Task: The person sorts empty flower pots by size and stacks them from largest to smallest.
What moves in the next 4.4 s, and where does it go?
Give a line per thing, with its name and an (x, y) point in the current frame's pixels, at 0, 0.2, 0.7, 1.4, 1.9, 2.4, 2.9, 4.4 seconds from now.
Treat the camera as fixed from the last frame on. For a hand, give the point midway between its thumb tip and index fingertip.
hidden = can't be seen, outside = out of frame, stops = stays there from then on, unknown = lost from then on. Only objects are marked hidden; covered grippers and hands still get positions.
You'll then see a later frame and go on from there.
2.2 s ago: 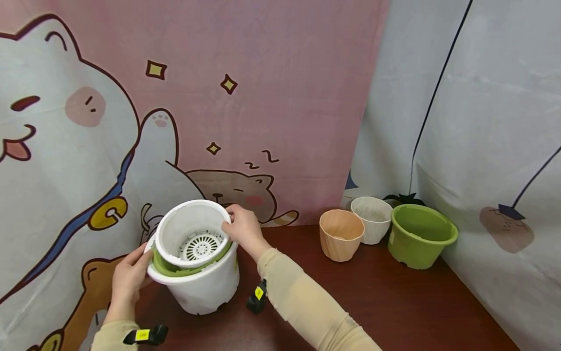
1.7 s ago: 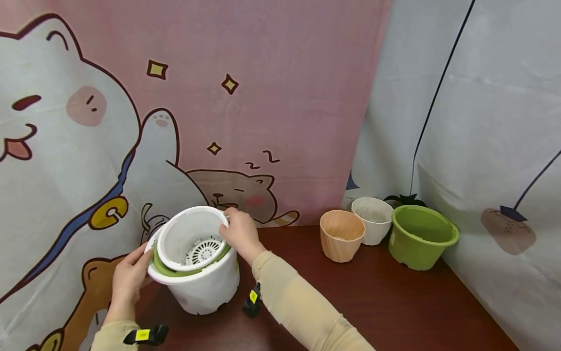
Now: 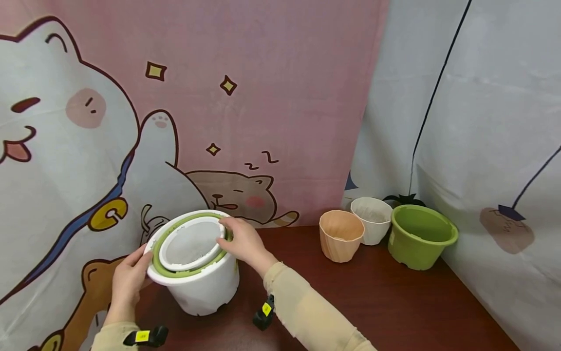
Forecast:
right hand: (224, 230) (225, 231) (238, 232) (264, 238) (282, 244) (296, 252) (320, 255) (395, 245)

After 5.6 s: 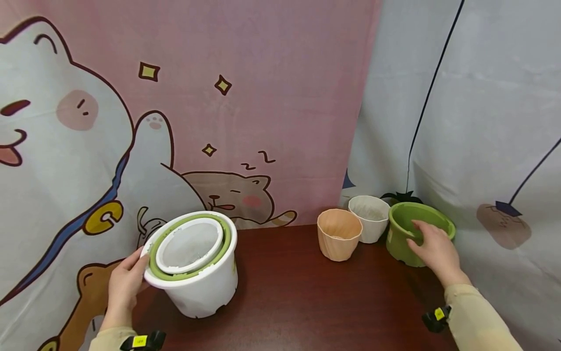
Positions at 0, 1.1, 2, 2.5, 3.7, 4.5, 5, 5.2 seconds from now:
green plastic flower pot with label: (419, 234) (419, 235) (420, 237) (420, 241) (424, 223) (401, 207) (374, 205) (364, 204)
right hand: (418, 232) (416, 236) (423, 240) (430, 240) (443, 225) (422, 214) (398, 213) (388, 212)

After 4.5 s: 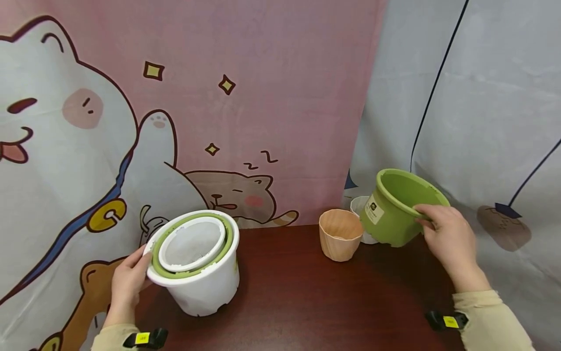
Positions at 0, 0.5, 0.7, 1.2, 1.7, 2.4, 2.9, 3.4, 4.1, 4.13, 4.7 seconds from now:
green plastic flower pot with label: (403, 208) (377, 206) (367, 204) (345, 205) (321, 209) (288, 210) (268, 206) (249, 202) (222, 200) (221, 200) (197, 204)
right hand: (425, 215) (400, 214) (391, 213) (369, 215) (343, 218) (310, 218) (290, 213) (275, 207) (248, 206) (246, 206) (221, 210)

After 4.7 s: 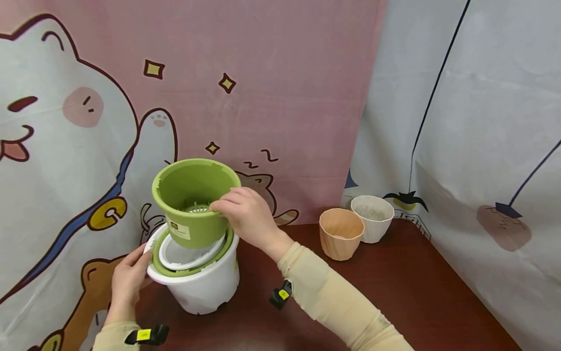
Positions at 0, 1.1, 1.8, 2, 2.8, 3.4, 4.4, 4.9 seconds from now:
green plastic flower pot with label: (196, 203) (179, 220) (181, 227) (180, 226) (185, 227) (187, 228) (185, 230) (188, 238)
right hand: (220, 209) (200, 227) (201, 235) (200, 236) (208, 237) (212, 237) (207, 243) (208, 251)

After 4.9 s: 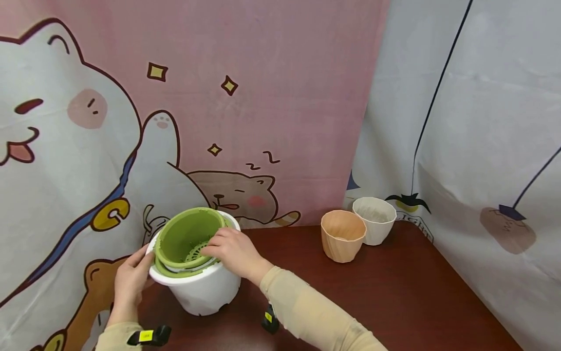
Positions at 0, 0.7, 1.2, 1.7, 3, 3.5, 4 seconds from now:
right hand: (209, 252) (213, 252) (226, 249) (241, 248) (308, 245) (331, 238) (344, 236)

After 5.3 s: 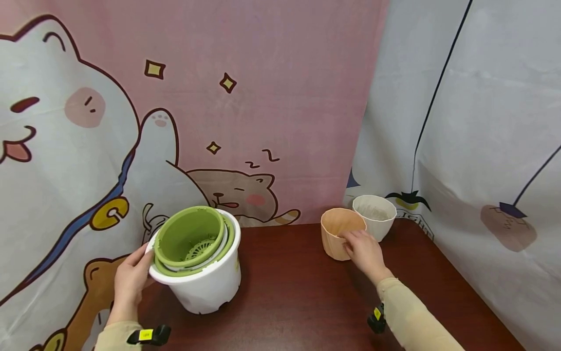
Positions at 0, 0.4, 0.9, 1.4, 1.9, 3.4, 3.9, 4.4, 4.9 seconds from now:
small orange ribbed flower pot: (343, 234) (343, 234) (344, 234) (341, 238) (323, 237) (263, 206) (238, 197) (212, 195) (193, 211)
right hand: (349, 241) (349, 241) (350, 244) (350, 245) (336, 244) (279, 220) (258, 211) (232, 212) (215, 227)

